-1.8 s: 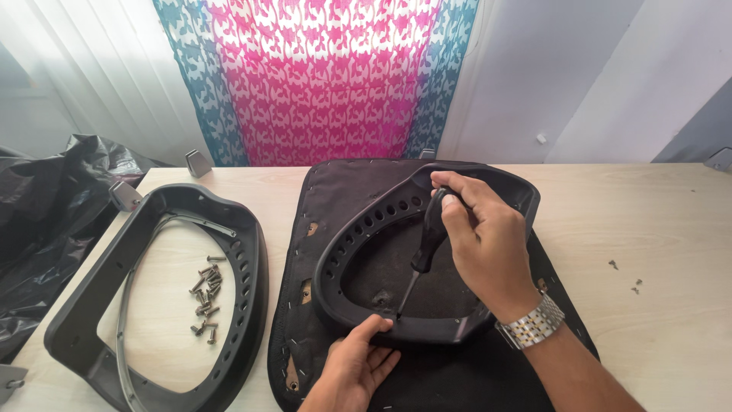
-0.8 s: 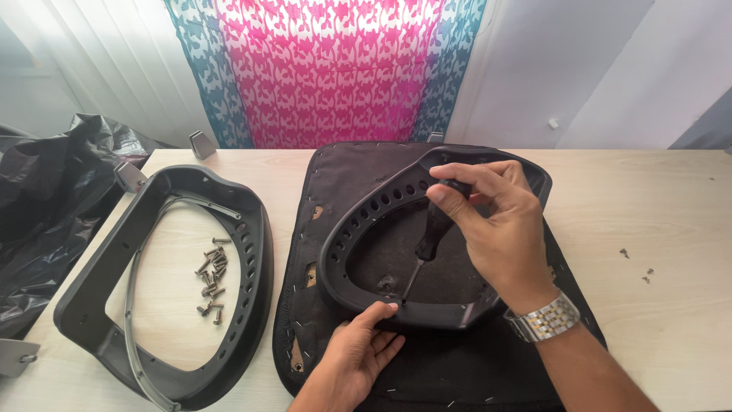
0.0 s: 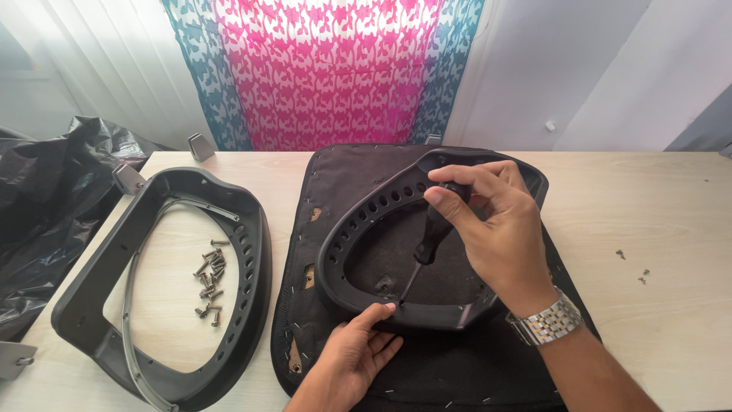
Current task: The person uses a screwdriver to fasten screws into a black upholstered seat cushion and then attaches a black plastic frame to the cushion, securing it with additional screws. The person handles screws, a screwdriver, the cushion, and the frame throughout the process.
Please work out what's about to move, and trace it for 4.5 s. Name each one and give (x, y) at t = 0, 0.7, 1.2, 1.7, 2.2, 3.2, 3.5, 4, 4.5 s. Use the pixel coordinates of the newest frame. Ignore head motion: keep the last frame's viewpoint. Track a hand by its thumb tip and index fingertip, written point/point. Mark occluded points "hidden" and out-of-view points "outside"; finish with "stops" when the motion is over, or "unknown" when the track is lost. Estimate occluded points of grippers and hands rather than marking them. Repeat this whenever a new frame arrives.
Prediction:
right hand: (431, 193)/(434, 172) (442, 191)/(436, 174) (440, 192)/(452, 169) (452, 189)/(452, 180) (448, 197)/(440, 169) (440, 204)/(444, 174) (426, 206)/(428, 172) (462, 188)/(441, 175) (449, 186)/(440, 173)

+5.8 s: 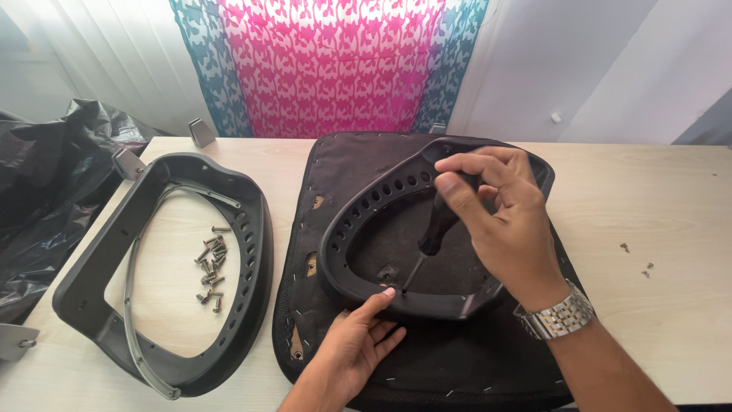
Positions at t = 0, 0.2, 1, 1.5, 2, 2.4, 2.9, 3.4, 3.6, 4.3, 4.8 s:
black-handled screwdriver: (436, 231) (436, 228) (440, 229) (438, 231) (437, 229) (437, 233) (510, 225) (510, 238) stops
left hand: (392, 293)/(392, 307) (392, 293)/(390, 306) (391, 295)/(373, 303) (400, 334)/(387, 293) (397, 331)/(392, 296) (397, 334)/(396, 291) (395, 333)/(396, 295) (415, 335)/(398, 297) (415, 340)/(392, 306) (427, 329)/(403, 295) (415, 291)/(412, 294)
right hand: (445, 182)/(441, 168) (459, 179)/(450, 153) (459, 185)/(453, 155) (438, 196)/(452, 167) (444, 201)/(437, 169) (456, 198)/(443, 167) (540, 194)/(534, 166) (541, 207)/(536, 180) (540, 210)/(534, 182) (545, 210)/(540, 183) (543, 209)/(542, 181)

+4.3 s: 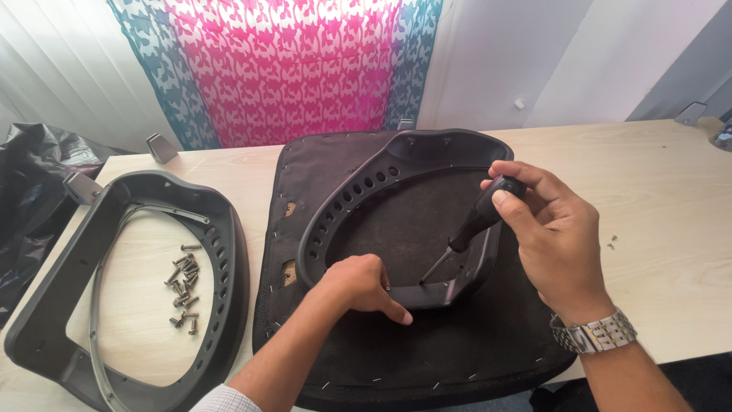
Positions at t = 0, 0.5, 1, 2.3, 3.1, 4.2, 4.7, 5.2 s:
black-handled screwdriver: (470, 229) (469, 227) (468, 223) (415, 222) (415, 222) (435, 223) (426, 225) (477, 211)
left hand: (404, 323)/(379, 292) (389, 287)/(387, 290) (383, 295)/(380, 287) (374, 234)/(383, 241) (387, 262)/(389, 257) (386, 261)/(378, 259) (383, 254)/(382, 251) (392, 255)/(401, 247)
right hand: (500, 196)/(495, 171) (498, 195)/(496, 168) (501, 187)/(503, 163) (387, 243)/(383, 236) (536, 231)/(538, 235) (612, 242)/(603, 245) (507, 211)/(498, 208) (489, 194)/(506, 164)

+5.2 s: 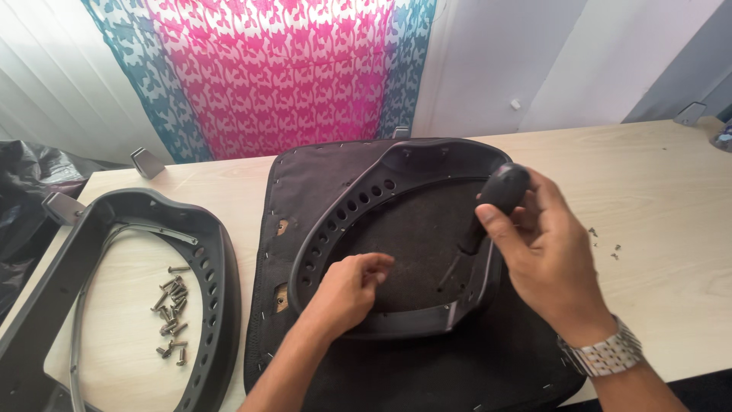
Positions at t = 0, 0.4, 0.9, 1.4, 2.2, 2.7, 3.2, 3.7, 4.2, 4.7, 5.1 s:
black-handled screwdriver: (475, 232) (493, 243) (501, 243) (493, 252) (486, 257) (479, 254) (491, 257) (482, 252) stops
left hand: (387, 274)/(396, 263) (453, 345)/(438, 302) (443, 347)/(438, 303) (444, 348)/(428, 310) (436, 317)/(438, 304) (435, 312)/(440, 303) (436, 309)/(440, 303) (428, 301)/(441, 299) (417, 304)/(438, 301) (424, 310)/(439, 301) (425, 309)/(437, 302)
right hand: (486, 212)/(503, 178) (503, 221)/(520, 190) (514, 223)/(528, 195) (502, 228)/(522, 196) (498, 216)/(499, 196) (484, 220)/(483, 193) (521, 215)/(513, 198) (497, 204)/(494, 187) (506, 202)/(490, 187) (489, 197)/(487, 189) (481, 202)/(484, 191)

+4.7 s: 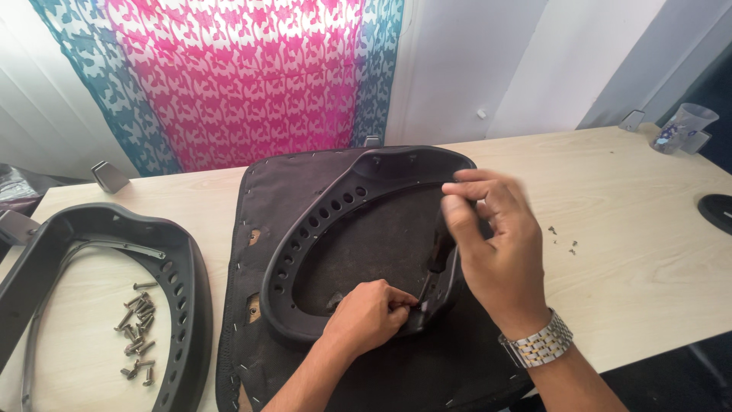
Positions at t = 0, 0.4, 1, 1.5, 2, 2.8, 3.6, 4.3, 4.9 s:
left hand: (397, 313)/(412, 304) (398, 311)/(411, 305) (411, 318)/(413, 298) (411, 319)/(412, 303) (415, 313)/(412, 305) (415, 315)/(414, 301) (413, 313)/(413, 303) stops
right hand: (450, 199)/(448, 191) (442, 203)/(444, 194) (458, 201)/(459, 185) (469, 204)/(459, 198) (462, 209)/(451, 199) (449, 211)/(449, 195) (440, 207)/(445, 199) (446, 201)/(440, 189) (423, 210)/(427, 186)

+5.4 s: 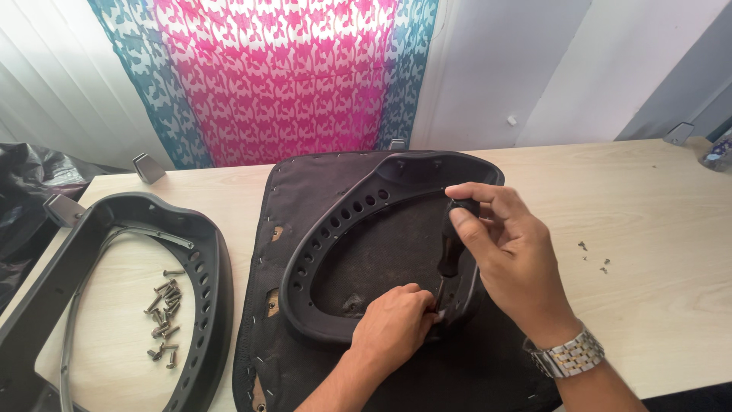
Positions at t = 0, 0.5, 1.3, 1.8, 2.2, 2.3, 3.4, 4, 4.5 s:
black-handled screwdriver: (451, 254) (458, 260) (460, 264) (457, 265) (462, 261) (461, 261) (460, 254) (458, 253) (488, 246)
right hand: (456, 217)/(451, 197) (476, 213)/(464, 198) (465, 211)/(466, 198) (457, 226)/(457, 208) (470, 208)/(462, 199) (461, 213)/(463, 195) (456, 220)/(469, 194) (462, 213)/(458, 185) (507, 208)/(515, 173)

